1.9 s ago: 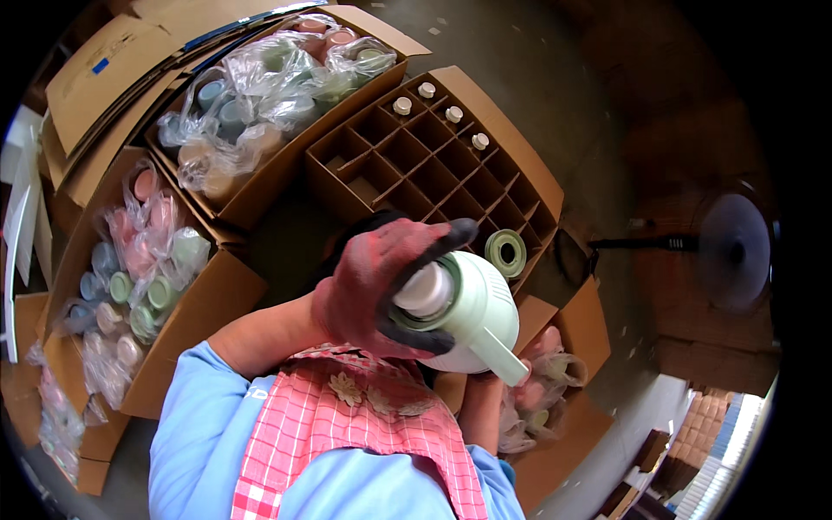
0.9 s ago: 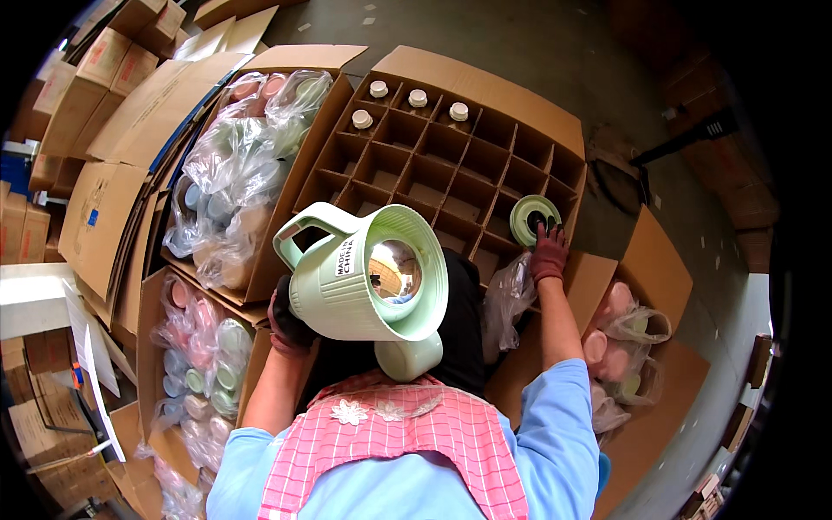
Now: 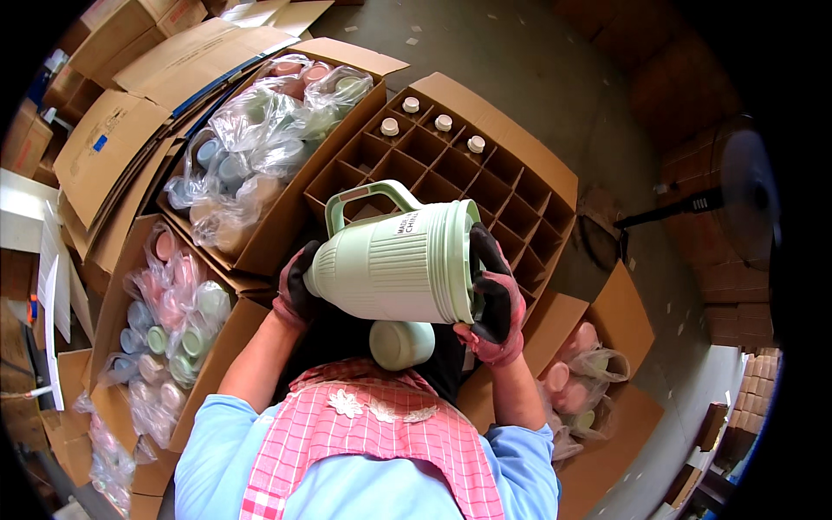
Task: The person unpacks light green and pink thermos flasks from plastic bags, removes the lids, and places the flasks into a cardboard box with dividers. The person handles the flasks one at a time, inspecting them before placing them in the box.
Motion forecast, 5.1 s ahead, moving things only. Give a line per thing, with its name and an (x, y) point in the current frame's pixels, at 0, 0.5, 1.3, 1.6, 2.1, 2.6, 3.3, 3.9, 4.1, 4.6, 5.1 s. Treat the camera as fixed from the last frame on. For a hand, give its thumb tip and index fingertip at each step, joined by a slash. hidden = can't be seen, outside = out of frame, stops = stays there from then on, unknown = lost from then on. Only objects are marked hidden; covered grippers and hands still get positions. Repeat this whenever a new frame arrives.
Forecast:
light green thermos flask: (387, 265) (414, 254) (420, 236) (430, 232) (433, 236) (405, 215) (415, 216) (398, 251) (418, 247) (418, 245) (451, 286)
green ring-shaped flask base: (462, 261) (505, 250) (520, 235) (539, 231) (542, 227) (503, 217) (507, 212) (481, 266) (515, 265) (509, 267) hidden
left hand: (308, 245)/(325, 252) (324, 293)/(311, 221) (310, 275)/(317, 203) (329, 276)/(323, 201) (344, 297)/(330, 221) (306, 221)/(312, 184) (326, 236)/(314, 181) (336, 219)/(343, 197) (337, 231)/(340, 190) (332, 201)/(345, 181) (391, 356)/(398, 282)
right hand: (448, 326)/(480, 278) (509, 258)/(501, 254) (537, 281)/(526, 248) (544, 285)/(539, 242) (537, 288)/(545, 242) (537, 255)/(509, 206) (508, 236)/(487, 216) (485, 285)/(482, 267) (504, 277)/(507, 255) (507, 294)/(516, 262) (519, 262)/(512, 241)

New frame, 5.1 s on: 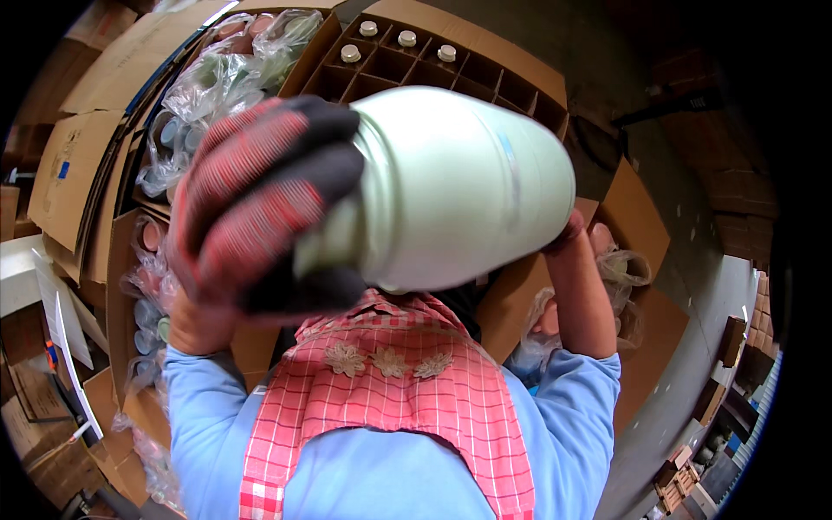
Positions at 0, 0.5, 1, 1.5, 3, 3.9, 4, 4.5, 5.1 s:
light green thermos flask: (442, 188) (374, 189) (323, 209) (307, 252) (317, 130) (409, 221) (408, 217) (408, 217) (418, 222)
green ring-shaped flask base: hidden hidden hidden hidden (269, 78) (415, 156) (419, 152) (419, 152) (442, 158)
green cup lid: (397, 266) (393, 272) (390, 277) (448, 232) hidden hidden hidden hidden hidden
clear plastic bag: (491, 235) (491, 235) (491, 235) (491, 235) (491, 235) (472, 232) (474, 223) (419, 102) (444, 181)
left hand: (371, 267)/(349, 163) (220, 194)/(225, 153) (239, 177)/(230, 159) (266, 196)/(269, 183) (376, 227)/(385, 204) (324, 298)/(333, 270) (319, 291)/(321, 243) (369, 106)/(368, 72) (337, 291)/(336, 280)
right hand: (514, 152)/(501, 131) (425, 197)/(403, 177) (403, 300)/(388, 238) (518, 248)/(469, 199) (401, 209)/(370, 190) (488, 208)/(490, 214) (490, 197)/(489, 201) (467, 74)/(460, 76) (435, 328)/(426, 305)

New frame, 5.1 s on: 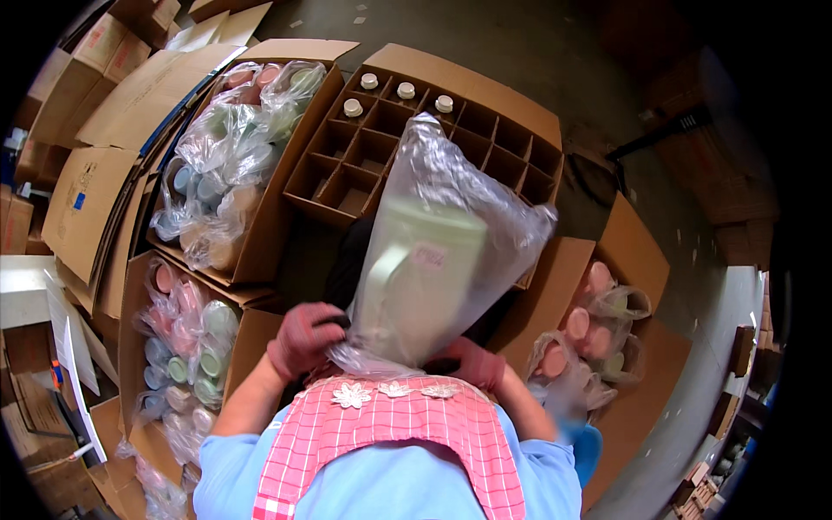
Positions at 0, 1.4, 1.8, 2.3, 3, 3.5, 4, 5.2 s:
light green thermos flask: (416, 279) (646, 316) (634, 335) (626, 324) (626, 324) (626, 324) (626, 324) hidden
clear plastic bag: (439, 240) (648, 316) (637, 338) (629, 324) (629, 324) (629, 324) (629, 324) hidden
bagged light green flask: hidden hidden hidden hidden hidden hidden (201, 137) (237, 113)
left hand: (341, 345)/(340, 334) (325, 308)/(325, 279) (323, 311)/(325, 286) (325, 313)/(328, 285) (272, 346)/(273, 327) (273, 345)/(274, 327) (247, 271)/(244, 256) (240, 133)/(211, 126)
right hand: (435, 377)/(426, 356) (624, 327)/(626, 334) (598, 339)/(604, 336) (579, 315)/(586, 311) (475, 293)/(475, 286) (481, 291)/(482, 286) (474, 306)/(473, 308) (440, 188)/(440, 196)

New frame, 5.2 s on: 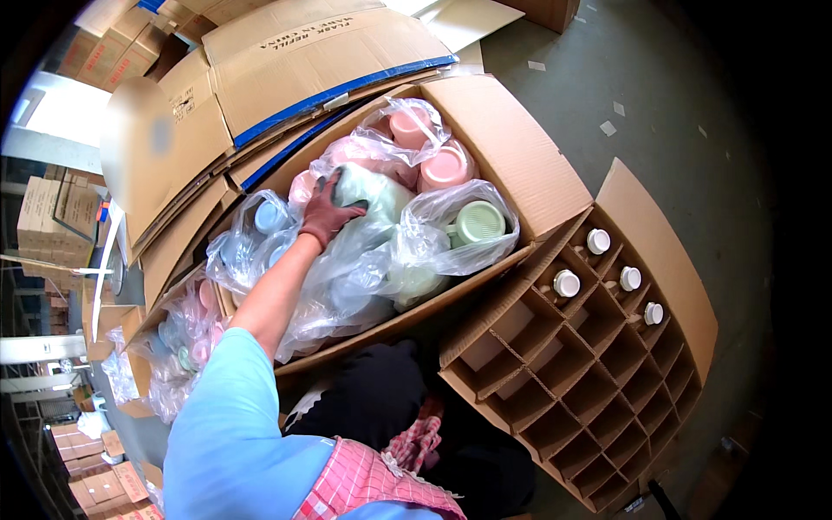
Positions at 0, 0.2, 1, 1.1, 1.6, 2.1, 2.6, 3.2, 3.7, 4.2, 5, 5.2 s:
bagged light green flask: (369, 195) (389, 192) (376, 205) stops
pink thermos flask: (306, 191) (306, 191) (321, 191) (328, 191) hidden hidden outside (430, 501) outside (402, 497) stops
clear plastic bag: (303, 188) (303, 188) (321, 189) (326, 187) (25, 407) outside (414, 486) outside (605, 465) stops
pink ring-shaped flask base: hidden hidden hidden hidden hidden hidden outside (509, 461) (511, 497) (492, 472) (461, 478) (461, 478)
pink cup lid: hidden hidden hidden hidden hidden hidden (371, 424) (402, 451) (395, 461) (406, 457) hidden hidden
left hand: (364, 213)/(338, 169) (398, 232)/(395, 190) (316, 185)/(309, 184) (304, 169)/(304, 168) (12, 334)/(8, 304) unknown
right hand: (510, 415)/(504, 417) (514, 409)/(509, 411) (504, 431)/(496, 432) (500, 450)/(491, 449) (598, 369)/(594, 332) (502, 481)/(495, 453) (570, 487)/(588, 482) unknown

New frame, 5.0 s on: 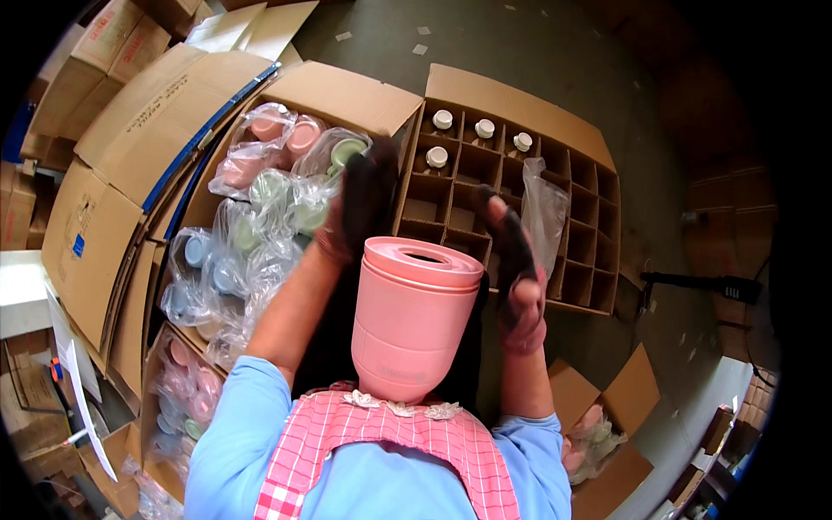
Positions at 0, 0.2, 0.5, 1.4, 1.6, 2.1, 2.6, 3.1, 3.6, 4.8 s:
pink thermos flask: (410, 325) (410, 325) (418, 319) (403, 296) (403, 296) (428, 319) (425, 257) (317, 211) (316, 198) (349, 301)
pink ring-shaped flask base: (424, 260) (424, 260) (437, 254) (483, 250) stops
silver glass liner with white stopper: (437, 159) (437, 159) (437, 159) (437, 159) (437, 159) (437, 159) (437, 159) (439, 164) (454, 130) (404, 351)
left hand: (337, 150)/(380, 123) (256, 200)/(341, 121) (340, 269)/(414, 173) (426, 204)/(432, 164) (390, 155)/(394, 134) (387, 372)/(382, 280) (376, 340)/(318, 240) (230, 241)/(248, 218) (226, 229)/(246, 203) (262, 257)/(293, 236)
right hand: (506, 280)/(486, 214) (501, 261)/(484, 231) (510, 240)/(466, 222) (500, 214)/(523, 200) (431, 247)/(418, 229) (471, 371)/(476, 345) (520, 280)/(527, 290) (435, 173)/(447, 150) (475, 148)/(504, 96) (421, 404)/(453, 336)

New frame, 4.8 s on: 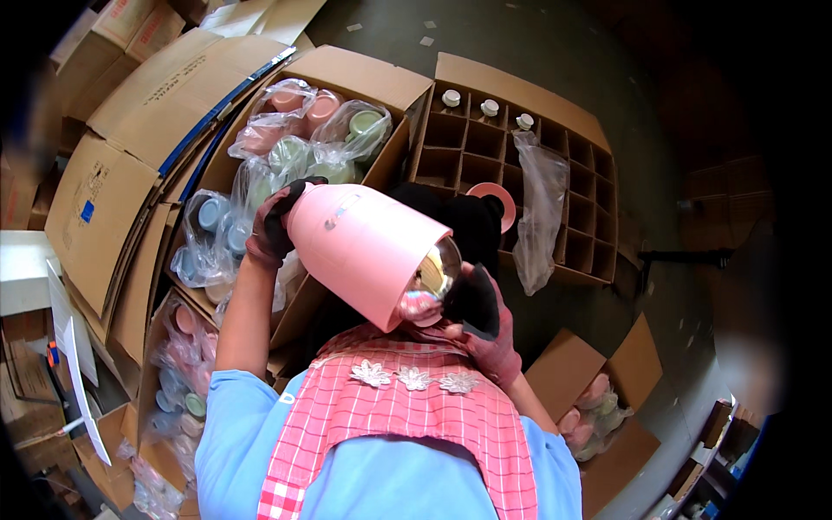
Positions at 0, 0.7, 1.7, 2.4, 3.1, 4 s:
pink thermos flask: (367, 250) (525, 238) (476, 229) (379, 222) (386, 222) (374, 213)
pink ring-shaped flask base: (491, 207) (491, 207) (491, 207) (491, 207) (491, 207) (501, 270)
silver glass liner with white stopper: (429, 276) (509, 231) (437, 210) (416, 218) (434, 219) (398, 209)
left hand: (288, 198)/(316, 184) (541, 279)/(527, 127) (473, 267)/(423, 120) (295, 212)/(322, 204) (298, 209)/(327, 198) (312, 206)/(332, 197)
right hand: (447, 331)/(471, 266) (518, 238)/(498, 194) (501, 224)/(478, 187) (442, 236)/(461, 181) (442, 225)/(462, 165) (541, 267)/(522, 252)

